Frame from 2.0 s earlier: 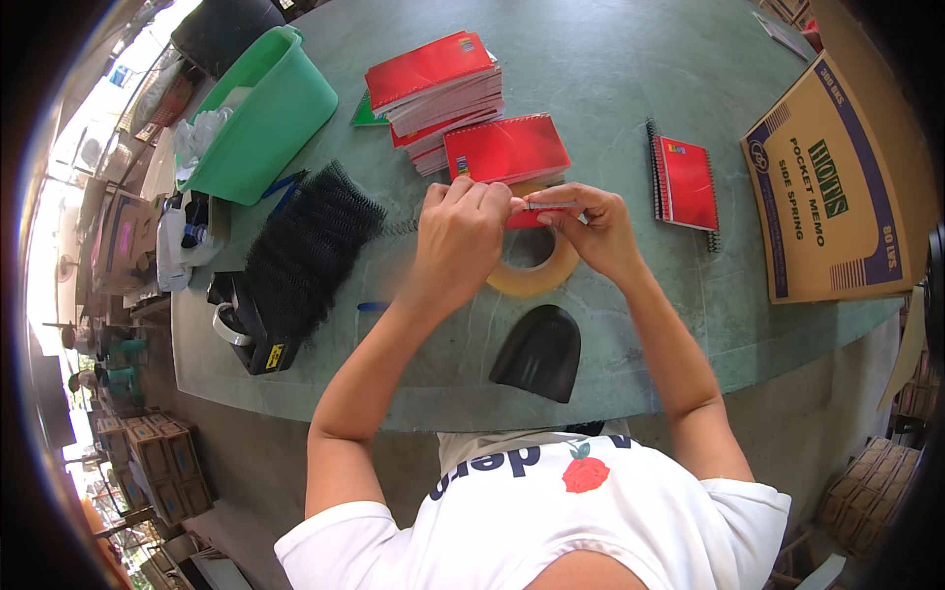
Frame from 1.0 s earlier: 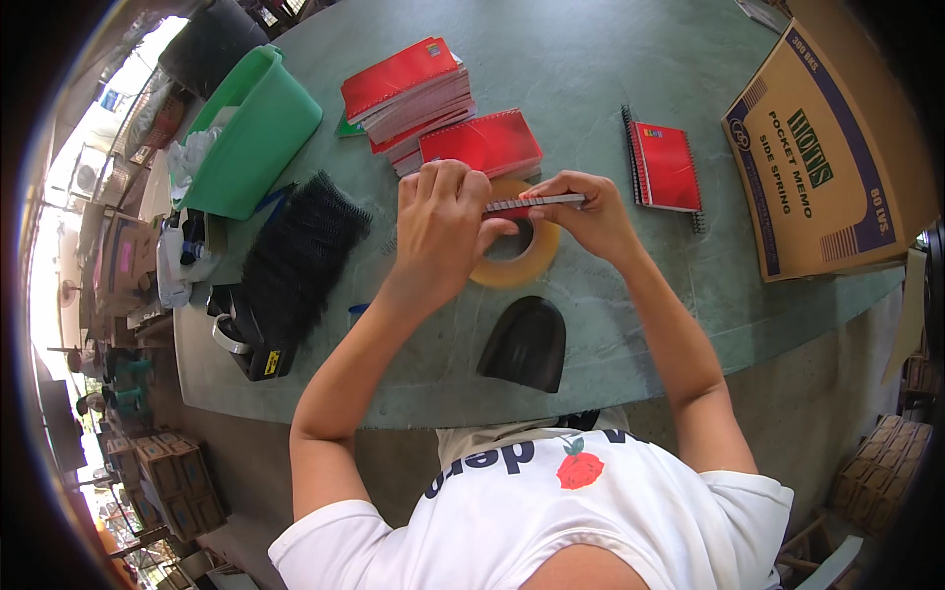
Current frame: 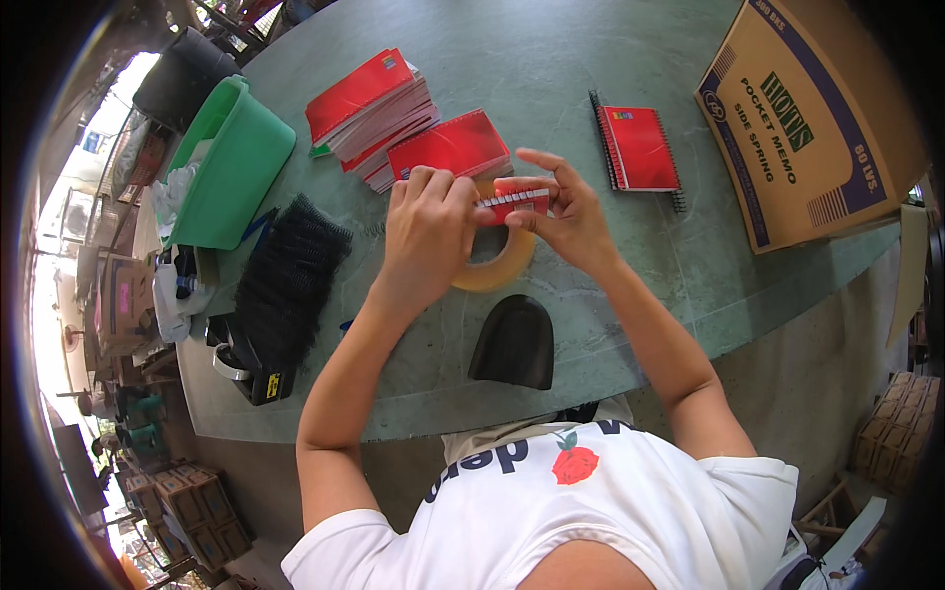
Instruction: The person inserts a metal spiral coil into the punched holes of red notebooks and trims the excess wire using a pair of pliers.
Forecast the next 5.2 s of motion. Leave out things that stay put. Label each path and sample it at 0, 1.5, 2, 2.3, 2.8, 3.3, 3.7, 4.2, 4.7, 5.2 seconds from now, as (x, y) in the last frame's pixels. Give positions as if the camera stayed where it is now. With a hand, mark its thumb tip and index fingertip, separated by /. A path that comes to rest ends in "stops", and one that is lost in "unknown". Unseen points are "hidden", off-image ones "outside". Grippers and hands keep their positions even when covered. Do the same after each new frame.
red pocket notebook: (499, 206) (546, 182) (637, 148) stops
red pocket notebook: (449, 146) (449, 146) (449, 146) (449, 146) (449, 146) (447, 153) (441, 165) (486, 178) (474, 200) (481, 203)
black spiral coil: (475, 205) (536, 179) (612, 150) (622, 148) (621, 144) (614, 145) stops
black spiral coil: hidden hidden hidden hidden hidden (381, 224) (342, 236) (342, 236) (350, 258) (340, 246)
left hand: (494, 213)/(477, 192) (512, 217)/(515, 184) (395, 263)/(394, 245) (325, 206)/(325, 205) (347, 235)/(354, 226) (406, 285)/(419, 262) (408, 222)/(399, 203) (438, 213)/(425, 189) (395, 210)/(385, 211) (355, 217)/(366, 221)
right hand: (512, 207)/(506, 187) (585, 185)/(574, 162) (645, 188)/(640, 167) (647, 188)/(647, 167) (648, 188)/(647, 164) (438, 190)/(417, 172) (456, 180)/(448, 154) (536, 171)/(536, 149) (473, 200)/(458, 195) (461, 212)/(455, 203)

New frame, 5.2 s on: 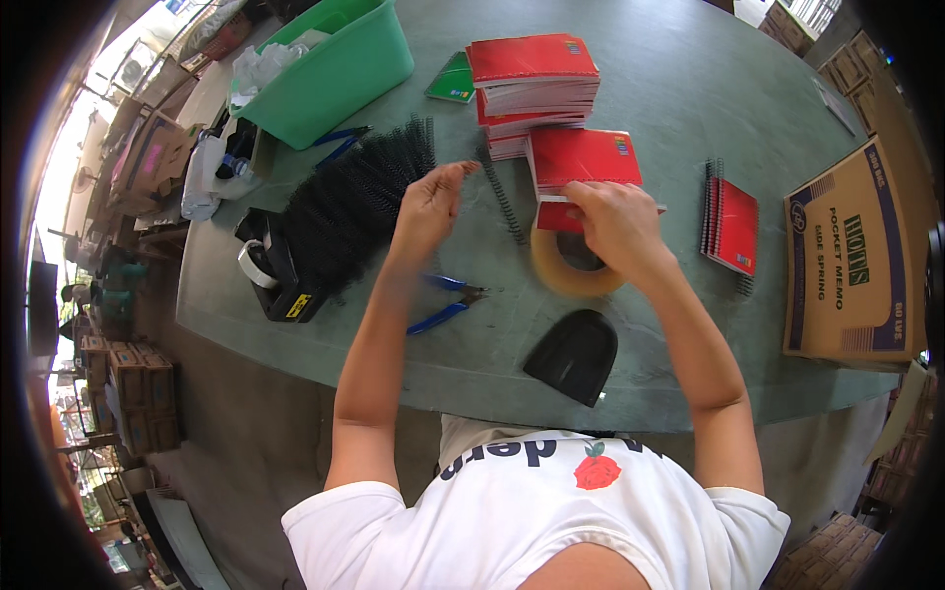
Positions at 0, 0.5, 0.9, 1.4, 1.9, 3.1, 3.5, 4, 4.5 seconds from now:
red pocket notebook: (595, 212) (590, 215) (587, 217) (591, 214) (594, 213) (615, 219) (595, 219) (601, 221) (590, 225)
black spiral coil: (447, 192) (474, 224) (493, 222) (495, 198) (504, 190) (569, 201) (578, 202) (587, 207) (581, 212)
black rounded rubber pad: (574, 354) (574, 354) (574, 354) (574, 354) (515, 224) (569, 173) (602, 356) (588, 361) (588, 361)
left hand: (467, 170)/(470, 179) (498, 223)/(501, 212) (520, 214)/(510, 209) (526, 229)/(517, 201) (521, 225)/(534, 192) (587, 190)/(606, 167) (610, 325)/(625, 302) (627, 231)/(633, 214) (641, 245)/(642, 239)
right hand: (577, 212)/(574, 202) (555, 210)/(549, 197) (557, 215)/(545, 201) (548, 202)/(547, 187) (609, 218)/(604, 198) (610, 231)/(602, 208) (610, 231)/(600, 210) (615, 238)/(607, 228) (621, 254)/(611, 235)

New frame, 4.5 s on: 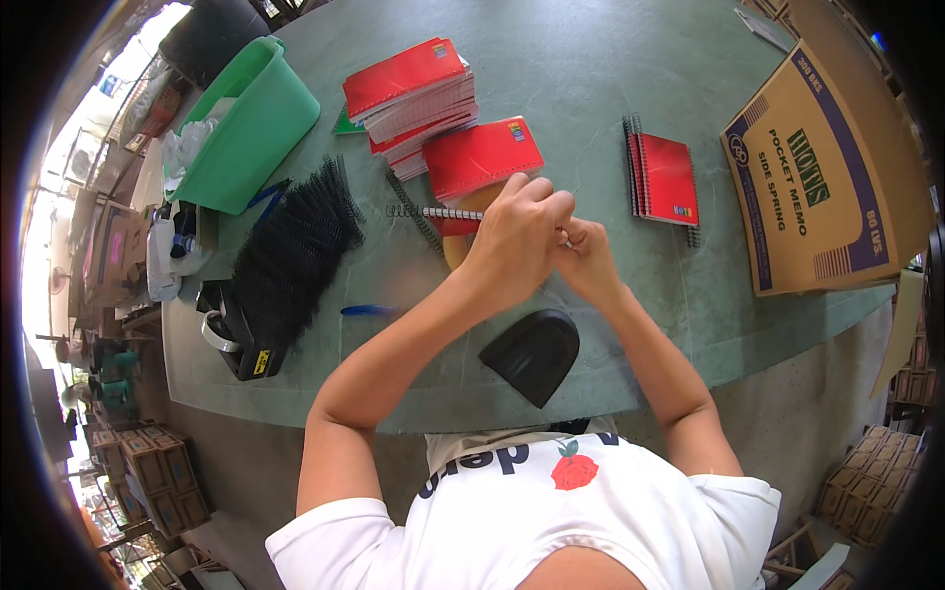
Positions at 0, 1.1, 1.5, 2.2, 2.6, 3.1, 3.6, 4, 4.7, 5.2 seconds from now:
red pocket notebook: (490, 224) (563, 191) (662, 151) (663, 174) stops
red pocket notebook: (483, 155) (483, 155) (483, 155) (483, 155) (490, 158) (504, 201) (501, 209) (499, 208) (493, 212) (492, 210)
black spiral coil: (472, 215) (583, 195) (699, 159) (693, 179) (693, 191) stops
black spiral coil: (413, 212) (413, 212) (413, 212) (413, 212) (370, 204) (357, 252) (383, 236) (387, 224) (375, 236) (372, 229)
left hand: (556, 229)/(554, 223) (551, 258)/(554, 220) (530, 219)/(535, 174) (365, 177)/(363, 179) (388, 195)/(376, 194) (388, 220)/(400, 205) (423, 212)/(420, 216) (429, 220)/(420, 206) (536, 345)/(529, 314) (522, 358)/(525, 317)
right hand: (546, 241)/(532, 225) (578, 212)/(567, 198) (689, 153)/(689, 134) (672, 153)/(677, 130) (470, 190)/(453, 175) (479, 201)/(461, 188) (466, 214)/(453, 203) (447, 215)/(442, 199) (451, 215)/(451, 198) (456, 211)/(460, 199)

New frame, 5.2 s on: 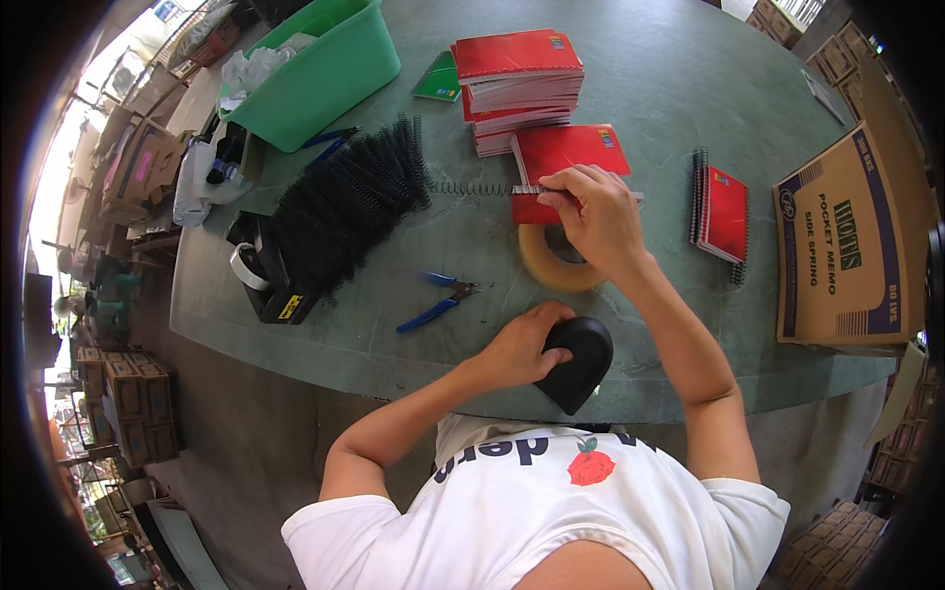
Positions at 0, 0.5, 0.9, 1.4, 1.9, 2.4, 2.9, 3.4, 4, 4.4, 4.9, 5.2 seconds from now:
red pocket notebook: (574, 204) (583, 209) (585, 208) (594, 214) (596, 215) (577, 218) (598, 220) (588, 218) (738, 184) (723, 212) stops
black spiral coil: (475, 189) (502, 185) (524, 178) (557, 177) (586, 189) (575, 204) (588, 209) (582, 207) (737, 166) (703, 197) stops
black spiral coil: hidden hidden hidden hidden hidden hidden hidden hidden hidden hidden (427, 143) (446, 150)
black rounded rubber pad: (576, 363) (509, 199) (536, 226) (568, 236) (590, 247) (588, 358) stops
left hand: (565, 354)/(575, 314) (498, 202)/(509, 164) (524, 206)/(538, 176) (554, 200)/(577, 175) (582, 200)/(596, 184) (609, 299)/(614, 280) (602, 219)/(605, 196) (632, 244)/(646, 226) (618, 218)/(634, 189) (554, 246)/(559, 232) (450, 173)/(437, 175) (431, 176)/(415, 174)
right hand: (543, 196)/(549, 185) (605, 217)/(598, 197) (602, 214)/(594, 192) (601, 218)/(593, 200) (603, 228)/(596, 209) (605, 229)/(599, 206) (622, 233)/(619, 215) (624, 242)/(626, 224) (745, 212)/(748, 190) (705, 247)/(712, 230) (659, 197)/(656, 182) (548, 185)/(542, 163)

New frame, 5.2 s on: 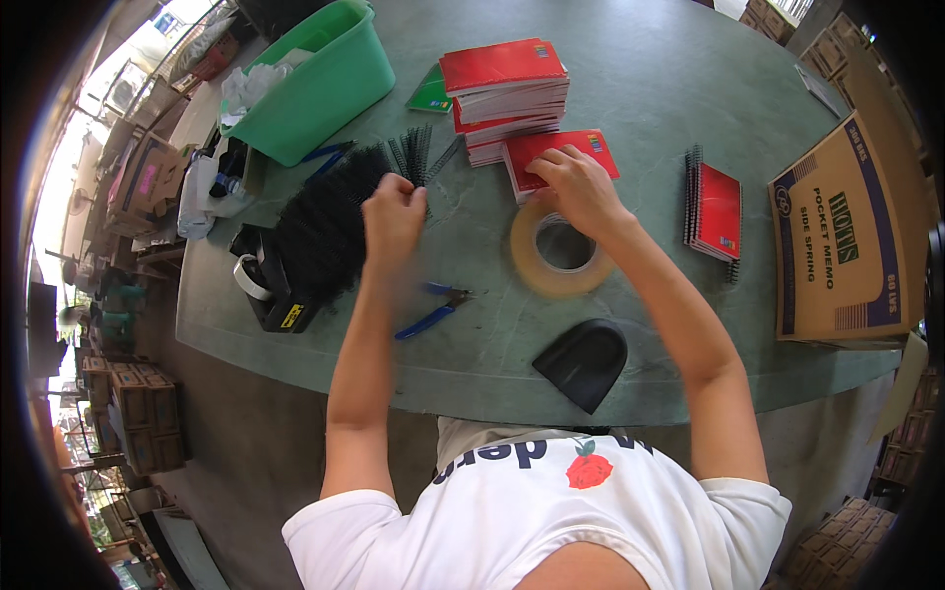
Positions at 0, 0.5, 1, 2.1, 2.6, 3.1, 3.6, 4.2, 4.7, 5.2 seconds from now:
red pocket notebook: (561, 159) (574, 205) (571, 211) (569, 209) (568, 212) (569, 208) (562, 213) (571, 215) (578, 215) (587, 216)
black spiral coil: (442, 161) (460, 220) (477, 217) (458, 210) (471, 186) (464, 205) (476, 225) (500, 197) (528, 198) (535, 197)
black rounded rubber pad: (583, 363) (583, 363) (583, 363) (583, 363) (583, 363) (583, 363) (588, 331) (484, 178) (528, 186) (570, 195)
blue-handled pliers: (437, 304) (437, 304) (437, 304) (442, 302) (482, 217) (464, 252) (499, 293) stops
left hand: (428, 187)/(412, 184) (469, 184)/(475, 169) (505, 211)/(499, 209) (425, 321)/(441, 288) (468, 240)/(460, 203) (462, 268)/(445, 250) (577, 319)/(588, 286) (501, 185)/(503, 153) (535, 185)/(544, 160) (558, 186)/(571, 162)
right hand: (541, 192)/(535, 171) (548, 211)/(537, 196) (534, 208)/(529, 198) (520, 198)/(525, 179) (518, 203)/(529, 191) (525, 200)/(527, 186) (579, 223)/(578, 210) (589, 219)/(583, 202) stops

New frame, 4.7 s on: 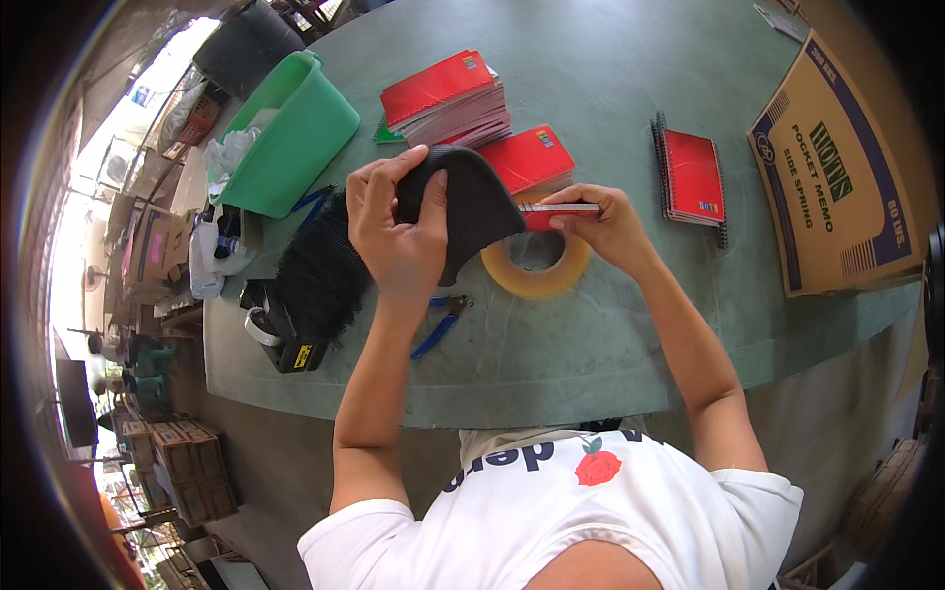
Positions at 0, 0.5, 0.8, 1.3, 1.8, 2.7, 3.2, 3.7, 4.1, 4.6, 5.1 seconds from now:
red pocket notebook: (543, 215) (554, 214) (543, 216) (546, 229) (532, 223) (540, 228) (542, 232) (533, 230) (529, 238) (522, 236) (623, 167)
black spiral coil: (487, 211) (494, 208) (489, 213) (503, 221) (498, 219) (520, 211) (520, 219) (519, 221) (516, 232) (511, 229) (664, 176)
black rounded rubber pad: (461, 206) (499, 205) (537, 246) (559, 280) (575, 346) stops
left hand: (479, 201)/(477, 175) (500, 196)/(503, 171) (518, 208)/(525, 183) (542, 232)/(536, 209) (528, 230)/(526, 208) (532, 233)/(520, 205) (555, 231)/(550, 204) (598, 244)/(597, 223) (590, 247)/(589, 239) (585, 248)/(592, 225) (582, 264)/(582, 228)
right hand: (552, 222)/(545, 205) (553, 224)/(539, 205) (555, 228)/(538, 212) (555, 240)/(535, 224) (546, 227)/(539, 206) (562, 226)/(557, 200) (588, 227)/(580, 214) (591, 236)/(590, 225) (584, 244)/(586, 226) (583, 241)/(581, 228) (636, 189)/(632, 173)

